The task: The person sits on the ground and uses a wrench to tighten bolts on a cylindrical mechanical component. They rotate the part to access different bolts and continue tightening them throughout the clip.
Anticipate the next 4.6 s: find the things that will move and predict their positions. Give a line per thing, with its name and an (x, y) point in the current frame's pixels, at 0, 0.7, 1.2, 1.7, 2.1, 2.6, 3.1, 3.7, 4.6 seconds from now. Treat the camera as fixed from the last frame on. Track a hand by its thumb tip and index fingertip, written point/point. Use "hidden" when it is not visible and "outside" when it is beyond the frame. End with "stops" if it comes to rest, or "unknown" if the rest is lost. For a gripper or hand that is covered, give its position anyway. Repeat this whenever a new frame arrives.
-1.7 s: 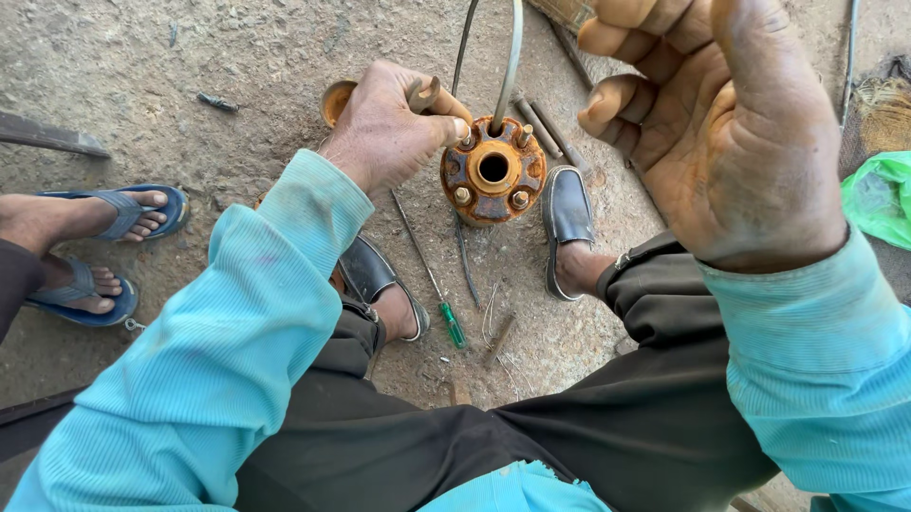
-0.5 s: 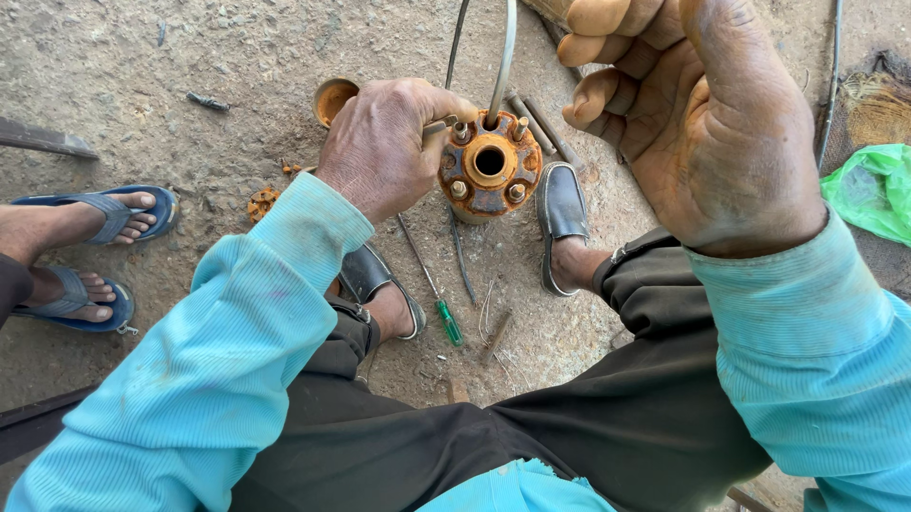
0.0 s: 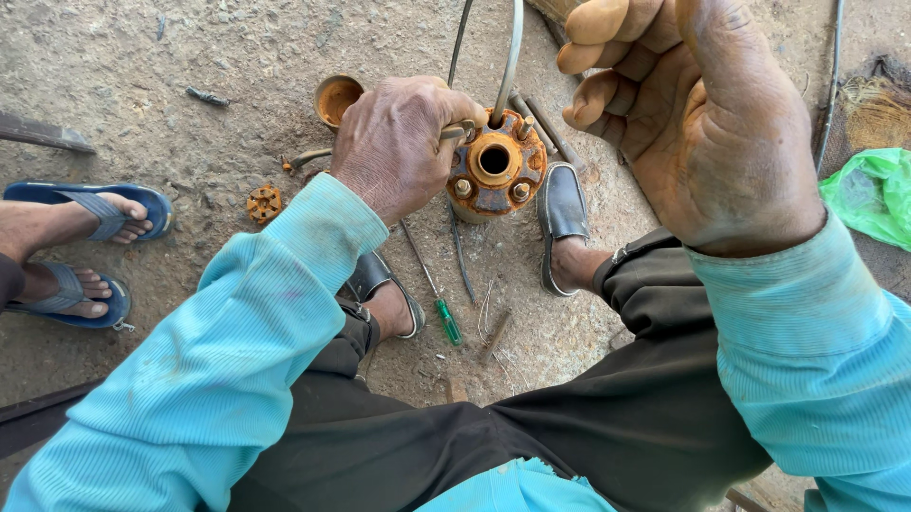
rusty cylindrical pump motor with cable: (492, 169) (492, 169) (481, 178) (445, 226) (423, 225) (410, 232) (428, 226) (417, 231) (414, 225)
metal combination wrench: (446, 135) (454, 128) (448, 131) (278, 199) (283, 255) (278, 282) (293, 280) (296, 278) (303, 277)
left hand: (457, 121)/(474, 114) (460, 132)/(479, 100) (448, 131)/(483, 124) (355, 199)/(351, 157) (324, 238)/(325, 208) (324, 258)/(327, 231) (340, 263)/(340, 233) (340, 261)/(341, 232) (345, 263)/(348, 235)
right hand: (746, 22)/(617, 68) (731, 17)/(605, 70) (610, 4)/(550, 38) (456, 151)/(441, 134) (423, 156)/(448, 145) (408, 167)/(411, 135) (418, 155)/(435, 113) (408, 157)/(422, 112) (402, 165)/(420, 134)

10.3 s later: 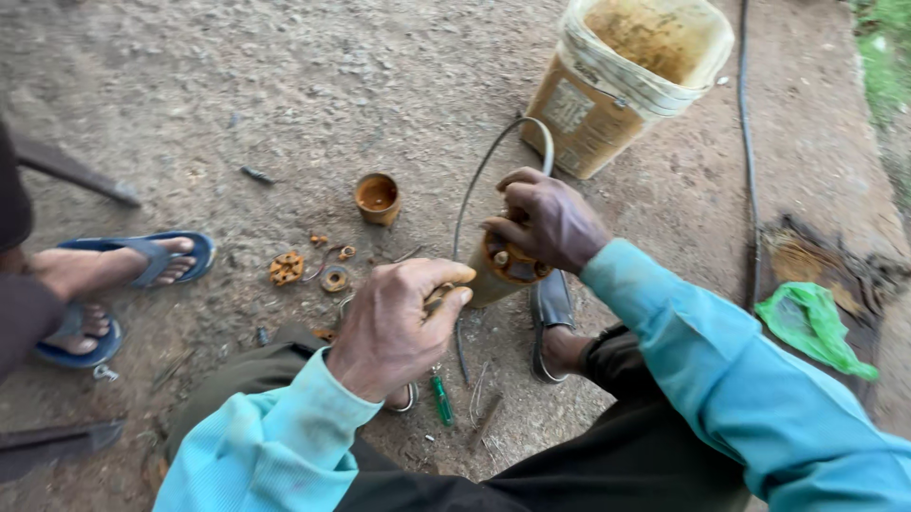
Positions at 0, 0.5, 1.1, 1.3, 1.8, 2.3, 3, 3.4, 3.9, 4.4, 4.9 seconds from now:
metal combination wrench: (434, 300) (429, 301) (427, 305) (425, 308) (424, 305) (416, 304) stops
left hand: (462, 291)/(464, 273) (461, 297)/(462, 277) (458, 295)/(462, 277) (457, 294)/(459, 276) (453, 295)/(455, 276) (447, 294)/(449, 275) (441, 291)/(444, 272) (445, 294)/(448, 275) stops

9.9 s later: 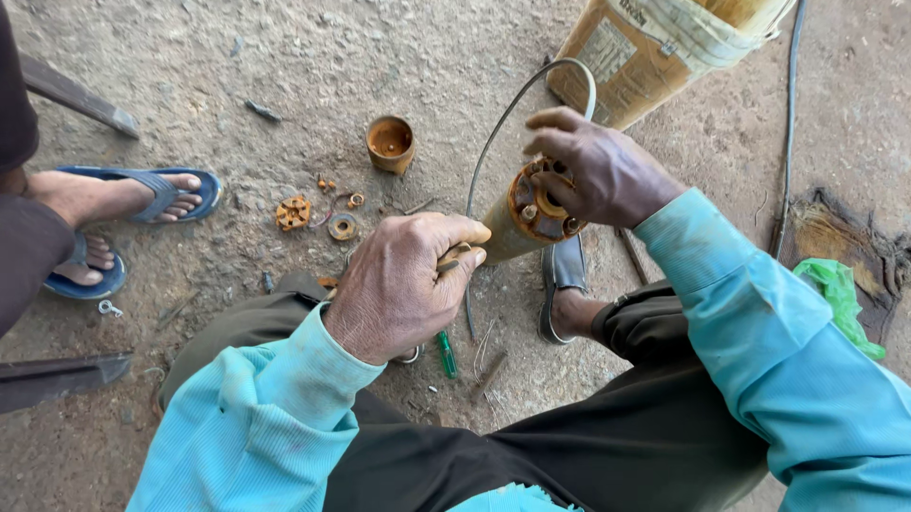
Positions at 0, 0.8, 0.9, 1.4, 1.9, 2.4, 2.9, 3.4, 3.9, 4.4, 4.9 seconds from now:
metal combination wrench: (447, 263) (446, 252) (440, 248) (430, 252) (427, 180) (475, 212) (460, 219) (437, 208) (451, 212) (451, 216) (473, 205)
left hand: (477, 255)/(479, 235) (482, 242)/(475, 238) (478, 236)/(472, 236) (446, 230)/(446, 226) (387, 191)/(397, 177) (410, 205)/(422, 195) (484, 265)/(514, 255) (462, 240)/(486, 228) (468, 246)/(492, 240) (466, 249)/(490, 245) (480, 244)/(498, 241)
right hand: (540, 176)/(538, 158) (538, 175)/(537, 158) (538, 174)/(536, 160) (543, 180)/(552, 166) (539, 174)/(549, 161) (537, 174)/(541, 157) (541, 175)/(544, 161) (539, 177)/(543, 163) (562, 183)/(547, 160) (553, 178)/(539, 159) (522, 229)/(508, 207)

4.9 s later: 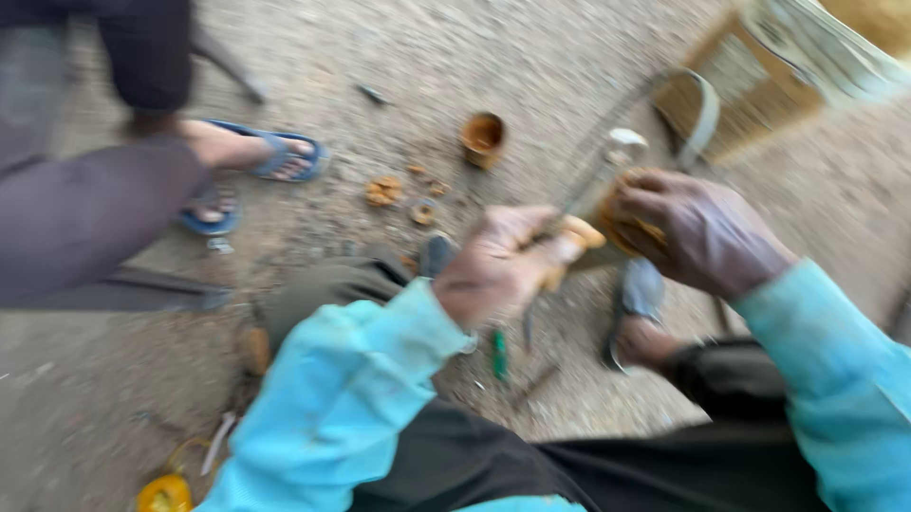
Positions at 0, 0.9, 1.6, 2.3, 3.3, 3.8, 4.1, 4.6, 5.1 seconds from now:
rusty cylindrical pump motor with cable: (619, 223) (588, 238) (636, 234) (643, 221) stops
metal combination wrench: (572, 203) (551, 214) (574, 287) (616, 291) (576, 178) (568, 267) (610, 296) (629, 294) (550, 198)
left hand: (572, 243)/(590, 244) (556, 219)/(568, 232) (579, 284)/(590, 305) (622, 265)/(640, 275) (582, 190)/(572, 162) (576, 265)/(570, 276) (620, 280)/(620, 296) (631, 276)/(634, 292) (557, 205)/(552, 207)
right hand: (615, 238)/(604, 213) (615, 221)/(607, 189) (708, 158)/(720, 172) (639, 204)/(660, 174) (655, 204)/(668, 174) stops

